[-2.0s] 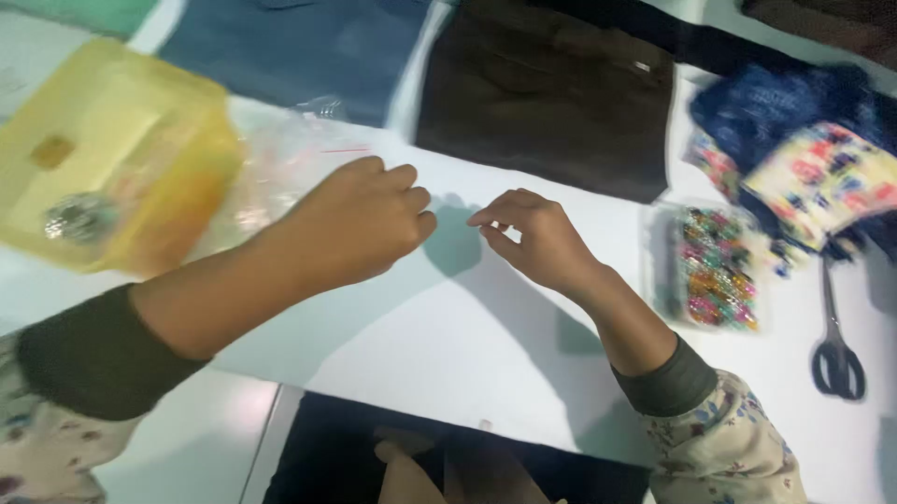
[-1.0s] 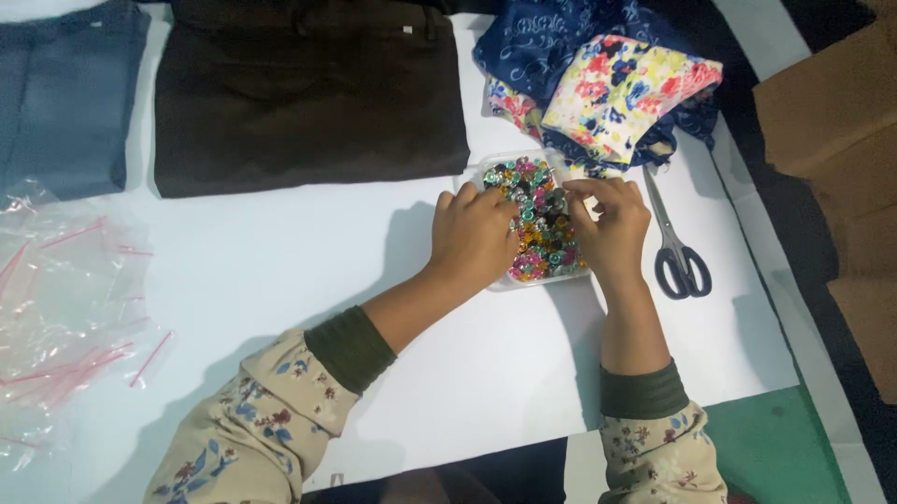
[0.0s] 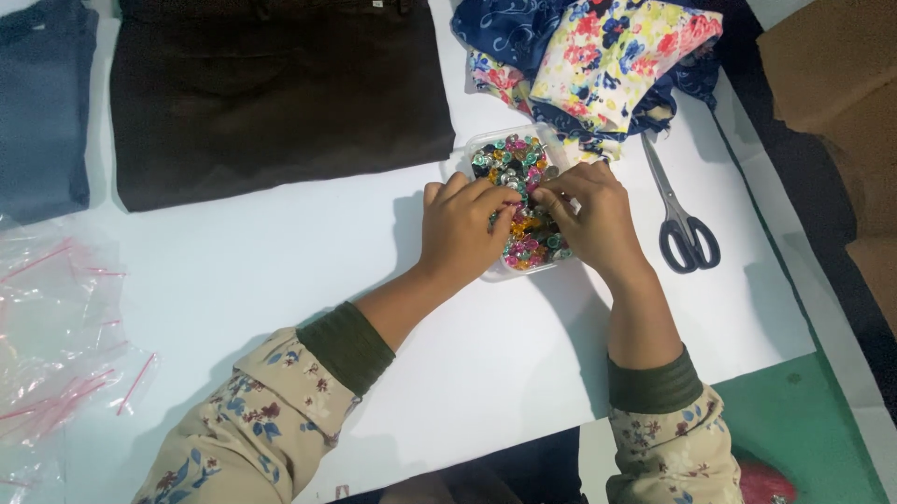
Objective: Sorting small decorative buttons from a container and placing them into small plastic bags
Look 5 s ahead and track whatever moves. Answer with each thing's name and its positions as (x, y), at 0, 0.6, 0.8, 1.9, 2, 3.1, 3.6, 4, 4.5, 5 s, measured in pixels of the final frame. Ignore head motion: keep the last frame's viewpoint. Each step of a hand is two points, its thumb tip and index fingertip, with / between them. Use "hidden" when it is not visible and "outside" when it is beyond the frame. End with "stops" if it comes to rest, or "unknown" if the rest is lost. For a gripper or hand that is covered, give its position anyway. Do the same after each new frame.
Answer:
silver-grey button: hidden hidden hidden hidden hidden hidden (375, 213) (317, 217) stops
silver-grey button: hidden hidden hidden hidden hidden hidden (399, 236) (332, 211) (335, 212) (339, 213)
left hand: (507, 211)/(514, 202) (502, 216)/(511, 205) (502, 219)/(509, 208) (510, 219)/(517, 207) (510, 219)/(516, 207) (507, 205)/(517, 191) (368, 223)/(373, 208) (314, 222)/(317, 215) (325, 223)/(338, 208) (493, 221)/(494, 219)
right hand: (535, 195)/(536, 194) (524, 233)/(527, 196) (534, 228)/(528, 198) (528, 218)/(528, 199) (528, 219)/(530, 201) (532, 206)/(537, 197) (402, 245)/(402, 243) (335, 220)/(337, 220) (361, 257)/(354, 255) (539, 198)/(540, 194)

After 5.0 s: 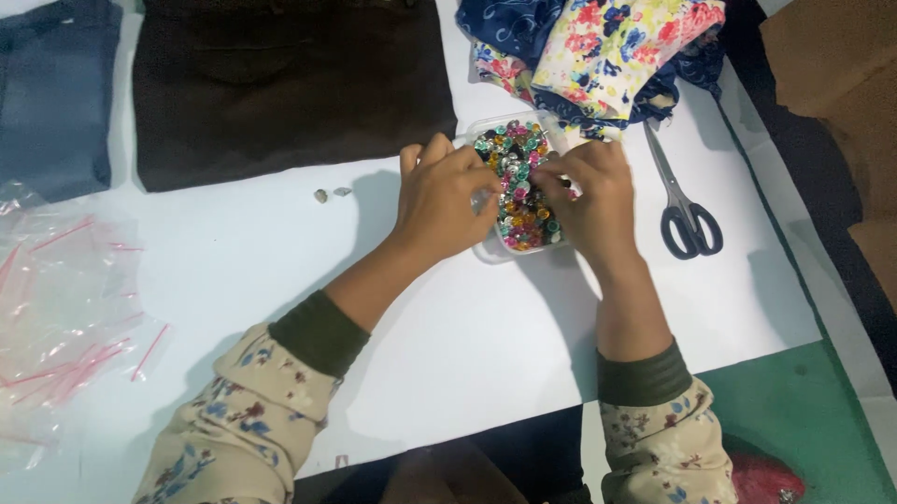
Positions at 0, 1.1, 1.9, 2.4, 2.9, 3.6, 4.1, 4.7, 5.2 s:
silver-grey button: hidden hidden hidden (370, 205) (344, 195) (348, 199) stops
left hand: (491, 197)/(492, 195) (510, 185)/(509, 180) (492, 188)/(490, 183) (325, 203)/(323, 200) (305, 208)/(309, 208) (388, 219)/(395, 214) (514, 232)/(512, 228) (540, 236)/(536, 220) (524, 204)/(529, 198)
right hand: (536, 176)/(537, 171) (527, 184)/(533, 183) (521, 174)/(525, 170) (382, 206)/(381, 203) (348, 200)/(352, 197) (475, 153)/(479, 151) (567, 219)/(562, 189) (550, 229)/(543, 205) (559, 194)/(552, 177)

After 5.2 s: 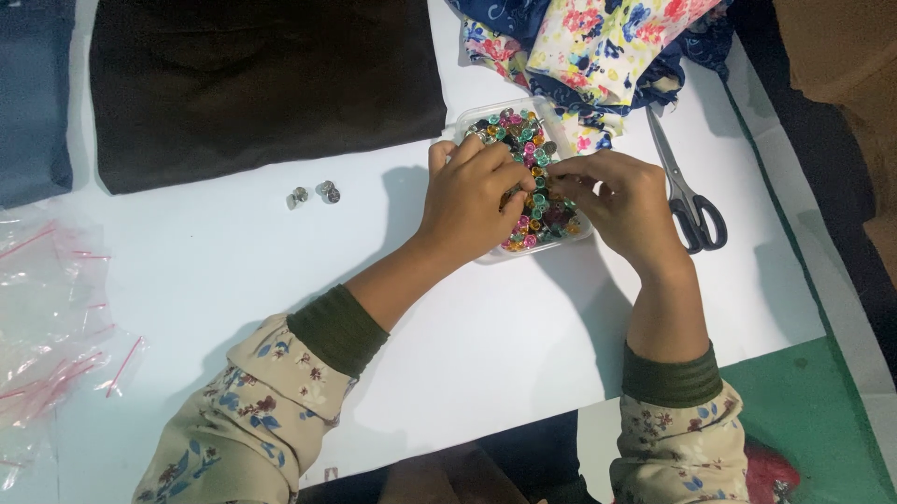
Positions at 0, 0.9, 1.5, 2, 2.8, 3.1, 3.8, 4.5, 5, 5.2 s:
silver-grey button: hidden hidden hidden hidden hidden hidden (372, 240) (331, 208) stops
left hand: (518, 196)/(523, 190) (537, 214)/(539, 196) (519, 182)/(513, 182) (518, 185)/(509, 181) (518, 195)/(518, 177) (520, 189)/(514, 172) (329, 221)/(333, 213) (288, 215)/(286, 203) (391, 250)/(399, 245) (438, 239)/(446, 233)
right hand: (556, 185)/(549, 167) (547, 211)/(552, 195) (516, 243)/(516, 217) (542, 195)/(535, 180) (531, 210)/(524, 192) (529, 201)/(525, 187) (374, 241)/(373, 238) (335, 209)/(330, 203) (449, 183)/(436, 171) (540, 155)/(530, 142)

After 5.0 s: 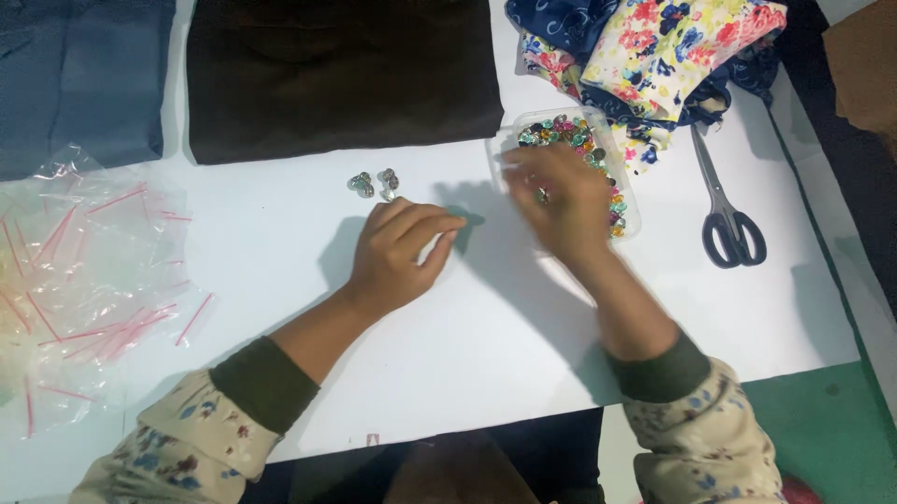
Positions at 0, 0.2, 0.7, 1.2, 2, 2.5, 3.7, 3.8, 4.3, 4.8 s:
left hand: (452, 230)/(461, 225) (497, 223)/(506, 217) (552, 156)/(558, 146) (547, 184)/(554, 187) (548, 177)/(554, 173) (547, 182)/(550, 180) (545, 174)/(553, 154) (545, 176)/(553, 157) (548, 179)/(553, 170) (578, 225)/(563, 206)
right hand: (510, 174)/(501, 160) (594, 157)/(586, 143) (580, 169)/(568, 154) (592, 181)/(579, 172) (591, 177)/(581, 165) (577, 182)/(574, 171) (606, 170)/(589, 146) (603, 170)/(584, 147) (610, 173)/(590, 157) (596, 228)/(590, 179)

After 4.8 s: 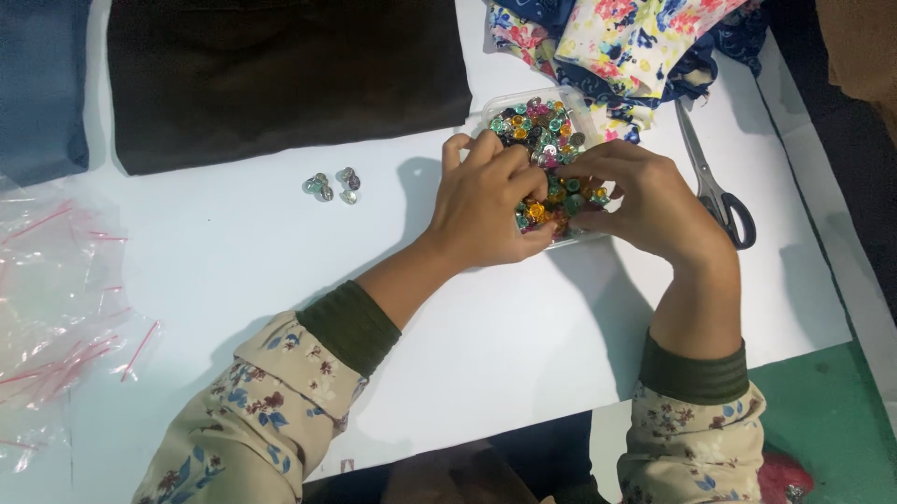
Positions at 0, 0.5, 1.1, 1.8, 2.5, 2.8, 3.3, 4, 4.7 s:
silver-grey button: hidden hidden hidden hidden hidden hidden hidden (355, 202) (340, 221)
left hand: (551, 221)/(533, 201) (532, 173)/(532, 164) (534, 167)/(534, 161) (525, 194)/(529, 184) (542, 177)/(548, 168) (542, 178)/(550, 172) (513, 186)/(522, 181) (306, 215)/(310, 202) (299, 222)/(298, 213)
right hand: (572, 222)/(562, 169) (561, 182)/(548, 148) (576, 164)/(569, 127) (562, 186)/(560, 168) (559, 174)/(557, 160) (566, 178)/(562, 159) (555, 156)/(558, 147) (359, 200)/(359, 197) (354, 206)/(354, 205)

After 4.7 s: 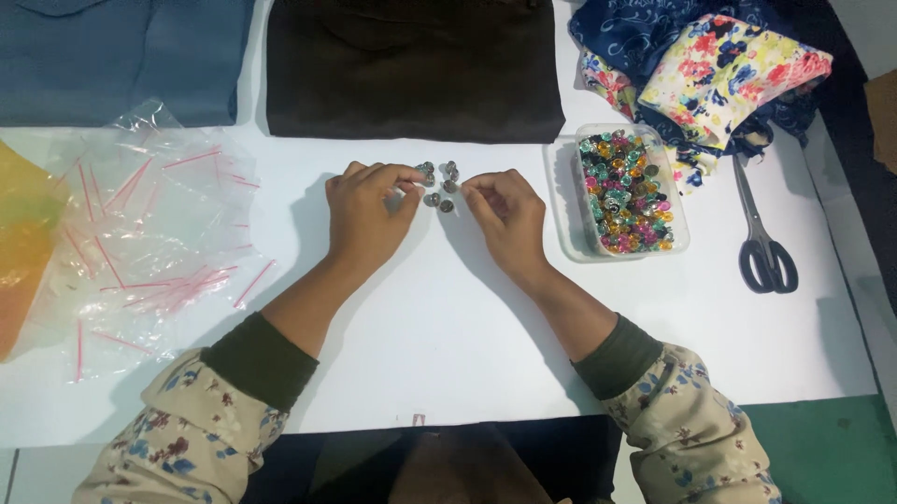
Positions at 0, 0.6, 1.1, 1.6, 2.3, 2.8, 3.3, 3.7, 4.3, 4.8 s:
small clear zip bag: hidden hidden (196, 204) (230, 186) (333, 182) (338, 188) (374, 205) (375, 215) (357, 220) (347, 228)
left hand: (416, 195)/(421, 186) (178, 178)/(172, 156) (209, 240)/(192, 186) (232, 199)/(228, 192) (319, 202)/(302, 151) (336, 169)/(345, 154) (368, 183)/(364, 166) (374, 192)/(375, 185) (358, 199)/(332, 213) (376, 260)/(351, 184)
right hand: (466, 189)/(466, 189) (258, 248)/(253, 243) (232, 213)/(211, 199) (237, 174)/(235, 170) (368, 167)/(366, 173) (352, 208)/(349, 191) (391, 174)/(387, 171) (388, 178)/(386, 176) (386, 202)/(358, 205) (367, 226)/(362, 225)

